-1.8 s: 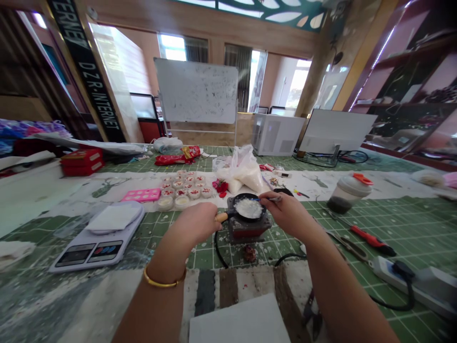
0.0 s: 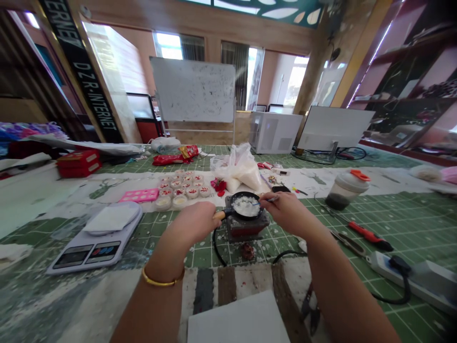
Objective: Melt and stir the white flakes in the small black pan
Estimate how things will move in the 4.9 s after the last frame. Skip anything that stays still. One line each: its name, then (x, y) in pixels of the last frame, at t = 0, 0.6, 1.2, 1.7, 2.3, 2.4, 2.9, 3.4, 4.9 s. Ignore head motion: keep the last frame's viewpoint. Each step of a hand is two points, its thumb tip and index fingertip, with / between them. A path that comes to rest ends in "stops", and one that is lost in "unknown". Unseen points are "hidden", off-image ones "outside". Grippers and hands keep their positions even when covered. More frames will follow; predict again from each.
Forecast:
thin blue stirring stick: (266, 200) (259, 198) (254, 202) (271, 190) (266, 202) (255, 202) (270, 200) (251, 202) (260, 210)
right hand: (259, 202)/(255, 206) (262, 200)/(258, 204) (259, 201)/(254, 205) (272, 188)/(270, 190) (265, 200)/(262, 206) (262, 200)/(258, 204) (264, 200)/(260, 206) (259, 202)/(252, 204) (262, 204)/(255, 209)

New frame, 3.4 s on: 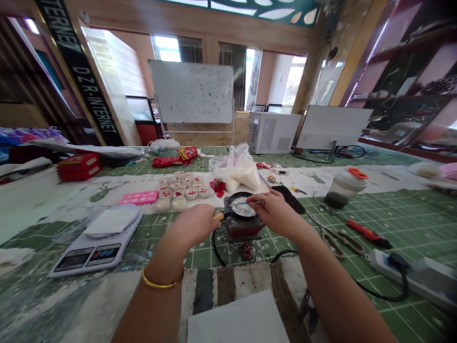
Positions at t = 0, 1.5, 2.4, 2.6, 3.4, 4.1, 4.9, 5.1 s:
thin blue stirring stick: (250, 203) (259, 211) (262, 205) (254, 201) (263, 209) (261, 206) (252, 204) (259, 210)

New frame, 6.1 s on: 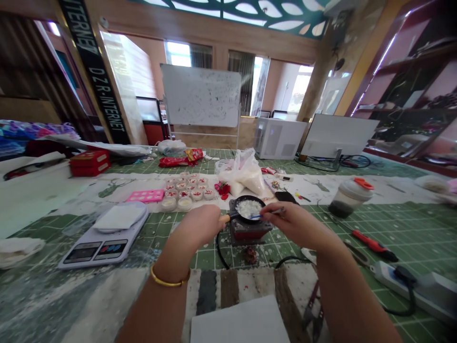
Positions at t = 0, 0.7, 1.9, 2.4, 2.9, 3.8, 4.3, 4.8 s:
thin blue stirring stick: (264, 214) (259, 212) (272, 203) (266, 214) (264, 201) (275, 209) (255, 212) (267, 201)
right hand: (265, 209)/(258, 213) (265, 208)/(258, 212) (268, 206)/(263, 208) (268, 210)/(261, 214) (265, 202)/(260, 204) (273, 208)/(270, 215) (261, 211)/(255, 213) (263, 202)/(260, 204)

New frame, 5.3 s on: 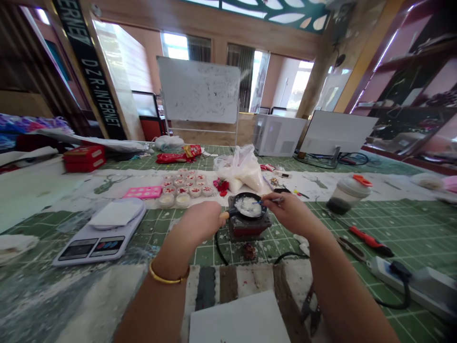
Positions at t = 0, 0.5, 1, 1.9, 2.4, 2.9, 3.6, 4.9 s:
thin blue stirring stick: (265, 201) (258, 213) (276, 261) (276, 261) (276, 261) (276, 261) (245, 262) (272, 197)
right hand: (267, 201)/(263, 204) (263, 219)/(256, 214) (276, 219)/(270, 211) (397, 268)/(397, 275) (399, 270)/(394, 276) (392, 267)/(395, 274) (256, 264)/(256, 265) (271, 201)/(266, 203)

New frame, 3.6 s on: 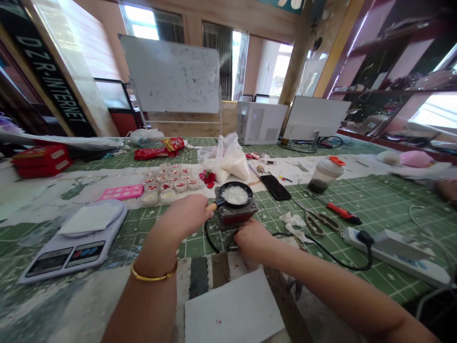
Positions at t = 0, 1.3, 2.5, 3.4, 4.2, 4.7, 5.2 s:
thin blue stirring stick: (234, 248) (255, 183) (242, 192) (247, 198) (245, 189) (253, 196) (259, 186)
right hand: (245, 248)/(245, 248) (255, 187)/(250, 190) (251, 191)/(245, 193) (250, 194)/(243, 196) (254, 190)/(249, 192) (253, 192)/(248, 196) (258, 190)/(253, 193)

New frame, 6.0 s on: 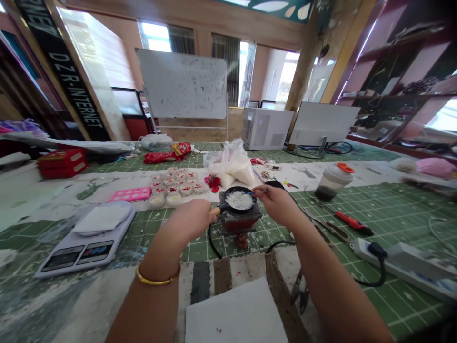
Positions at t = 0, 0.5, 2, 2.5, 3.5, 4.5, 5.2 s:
thin blue stirring stick: (258, 191) (246, 200) (247, 197) (262, 196) (247, 196) (243, 197) (249, 197)

